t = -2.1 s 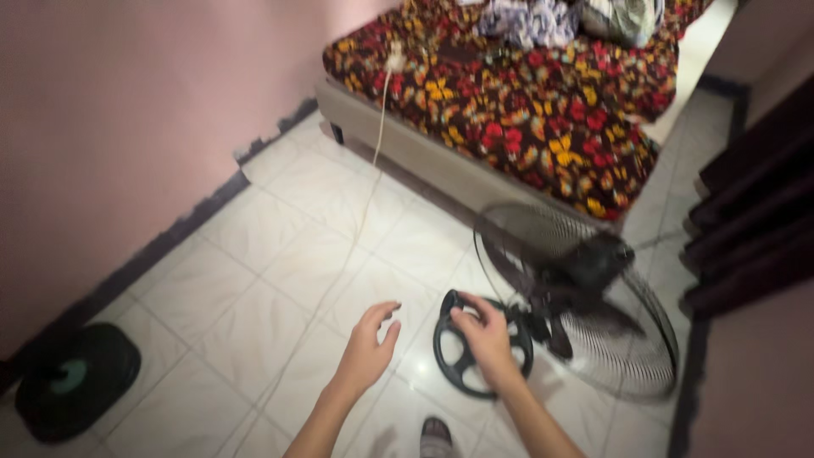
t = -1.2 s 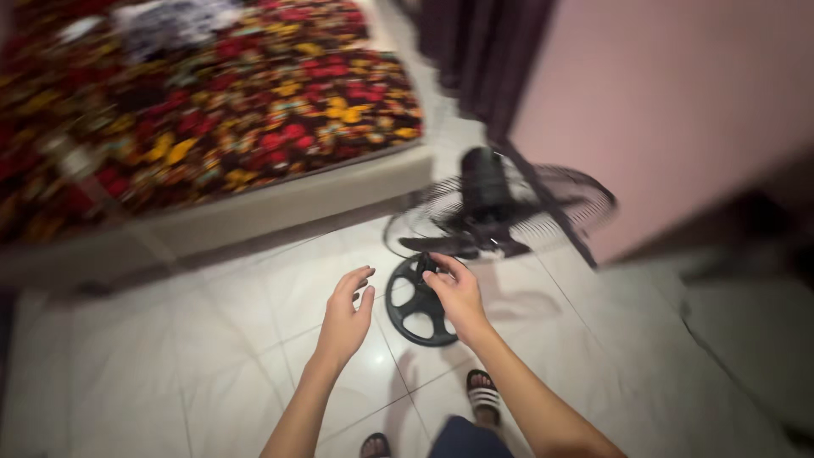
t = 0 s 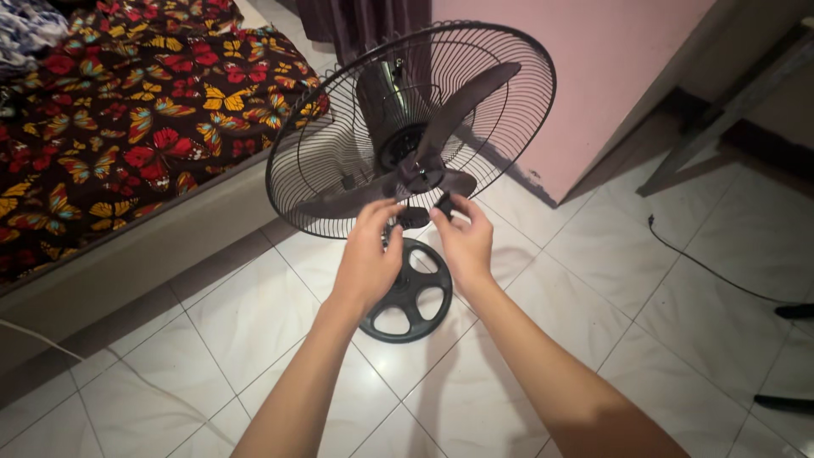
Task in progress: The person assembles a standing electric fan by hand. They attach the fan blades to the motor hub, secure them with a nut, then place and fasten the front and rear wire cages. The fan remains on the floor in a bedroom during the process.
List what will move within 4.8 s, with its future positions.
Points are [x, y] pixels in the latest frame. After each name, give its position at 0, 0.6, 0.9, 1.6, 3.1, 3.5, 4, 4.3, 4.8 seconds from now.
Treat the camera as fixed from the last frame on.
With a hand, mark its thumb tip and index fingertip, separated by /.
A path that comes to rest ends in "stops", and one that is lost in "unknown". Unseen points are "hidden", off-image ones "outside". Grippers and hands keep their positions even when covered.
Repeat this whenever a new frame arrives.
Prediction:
left hand: [397, 232]/[400, 212] [408, 193]/[412, 179] [417, 161]/[422, 103] [419, 136]/[417, 70] [408, 136]/[410, 69] [406, 139]/[408, 74] [407, 140]/[410, 73] [409, 160]/[433, 104] [431, 208]/[421, 147]
right hand: [435, 212]/[449, 198] [454, 226]/[460, 214] [442, 218]/[454, 209] [442, 213]/[457, 208] [452, 207]/[446, 210] [453, 206]/[443, 211] [455, 207]/[442, 220] [442, 212]/[453, 210] [446, 204]/[453, 207]

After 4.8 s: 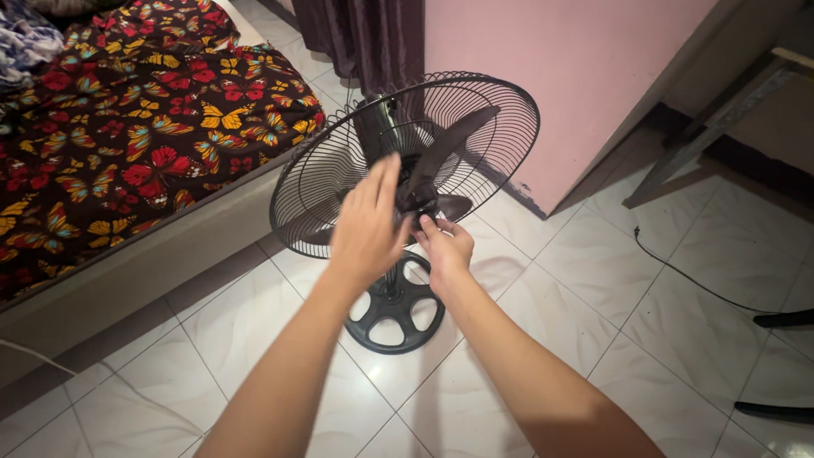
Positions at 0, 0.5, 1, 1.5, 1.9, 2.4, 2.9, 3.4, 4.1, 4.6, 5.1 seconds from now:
left hand: [404, 223]/[390, 162] [405, 175]/[401, 163] [404, 177]/[401, 164] [400, 181]/[396, 171] stops
right hand: [425, 219]/[433, 221] [420, 226]/[436, 221] [426, 225]/[438, 224] [421, 226]/[437, 222] [431, 212]/[424, 224] [438, 217]/[437, 227] [430, 219]/[438, 220] [441, 214]/[416, 229] [439, 209]/[433, 221] [449, 212]/[447, 215] [425, 227]/[441, 221]

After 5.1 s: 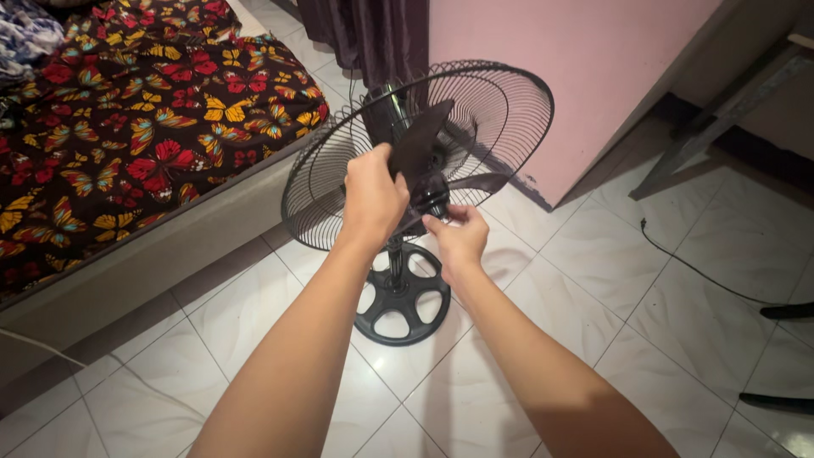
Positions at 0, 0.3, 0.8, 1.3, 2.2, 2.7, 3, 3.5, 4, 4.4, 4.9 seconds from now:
right hand: [429, 220]/[445, 214] [445, 206]/[438, 214] [445, 208]/[446, 210] [446, 212]/[441, 213] [449, 206]/[438, 213] [439, 216]/[430, 220] [442, 208]/[440, 206] [433, 221]/[438, 214] [430, 210]/[417, 213] [440, 209]/[440, 212] [439, 207]/[436, 218]

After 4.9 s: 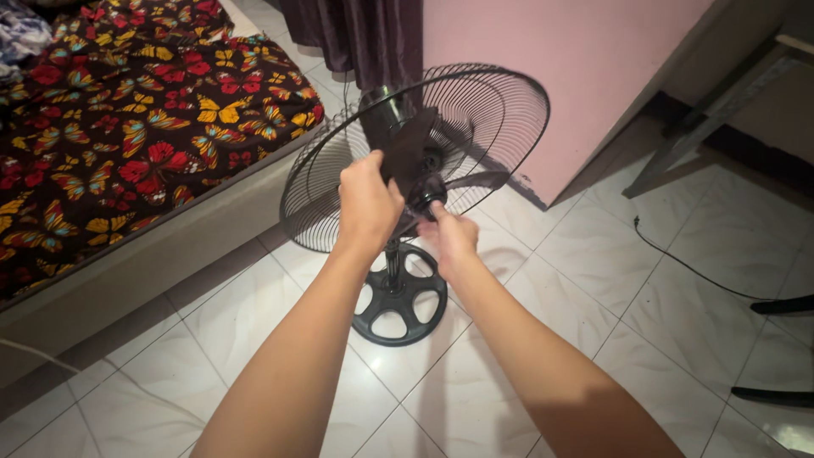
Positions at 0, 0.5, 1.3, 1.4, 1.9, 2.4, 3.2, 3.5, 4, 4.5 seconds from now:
right hand: [435, 205]/[432, 216] [477, 196]/[464, 202] [443, 200]/[429, 214] [428, 207]/[437, 210] [430, 203]/[421, 218] [422, 212]/[433, 209] [439, 210]/[421, 227] [428, 210]/[435, 212] [422, 210]/[435, 210] [436, 200]/[418, 211]

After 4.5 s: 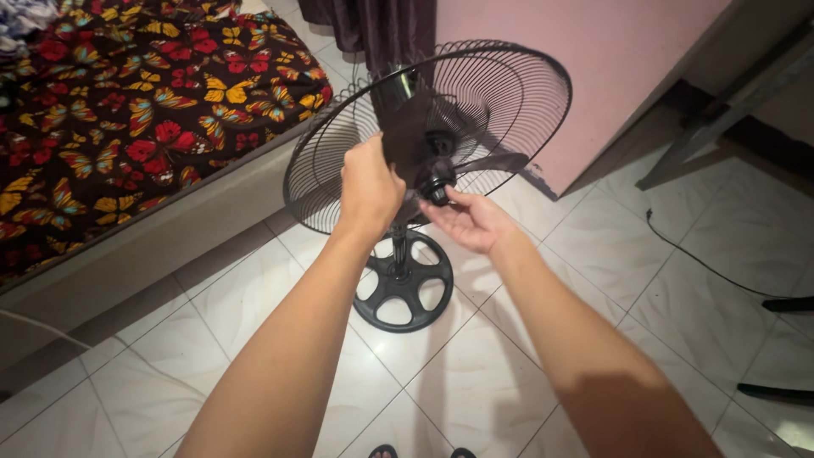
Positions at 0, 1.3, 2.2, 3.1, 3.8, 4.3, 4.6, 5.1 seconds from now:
black blade nut: [435, 190] [428, 200] [428, 205] hidden [453, 240] stops
dark three-blade fan propeller: [430, 170] [424, 177] [422, 181] [423, 184] [438, 202] stops
left hand: [390, 162]/[388, 137] [402, 179]/[401, 130] [415, 181]/[408, 145] [415, 180]/[412, 151] [421, 284]/[413, 277] [482, 296]/[487, 280] [520, 286]/[529, 275] [640, 259]/[641, 248]
right hand: [448, 186]/[428, 197] [437, 199]/[423, 208] [435, 218]/[428, 218] [419, 212]/[419, 225] [511, 258]/[499, 253] [611, 339]/[605, 317] [660, 371]/[669, 348] [796, 352]/outside

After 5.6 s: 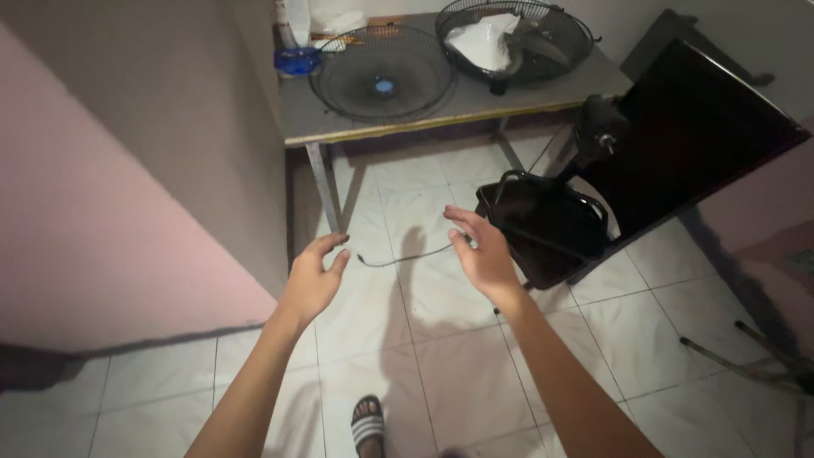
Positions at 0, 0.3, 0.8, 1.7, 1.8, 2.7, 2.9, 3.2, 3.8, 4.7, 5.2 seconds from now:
front wire cage with blue center cap: [383, 79] [383, 79] [383, 79] [391, 93] [388, 94] [358, 163] [318, 242] [275, 409] outside outside outside
left hand: [345, 253]/[343, 236] [358, 186]/[356, 174] [349, 135]/[342, 129] [336, 134]/[331, 130] [337, 132]/[331, 128] [260, 234]/[248, 229] [207, 401]/[221, 374] outside outside unknown
right hand: [452, 233]/[448, 211] [447, 173]/[443, 159] [411, 119]/[407, 109] [399, 122]/[399, 120] [395, 116]/[396, 116] [367, 41]/[360, 44] [312, 118]/[302, 124] [213, 270]/[203, 280] [191, 453]/outside outside outside

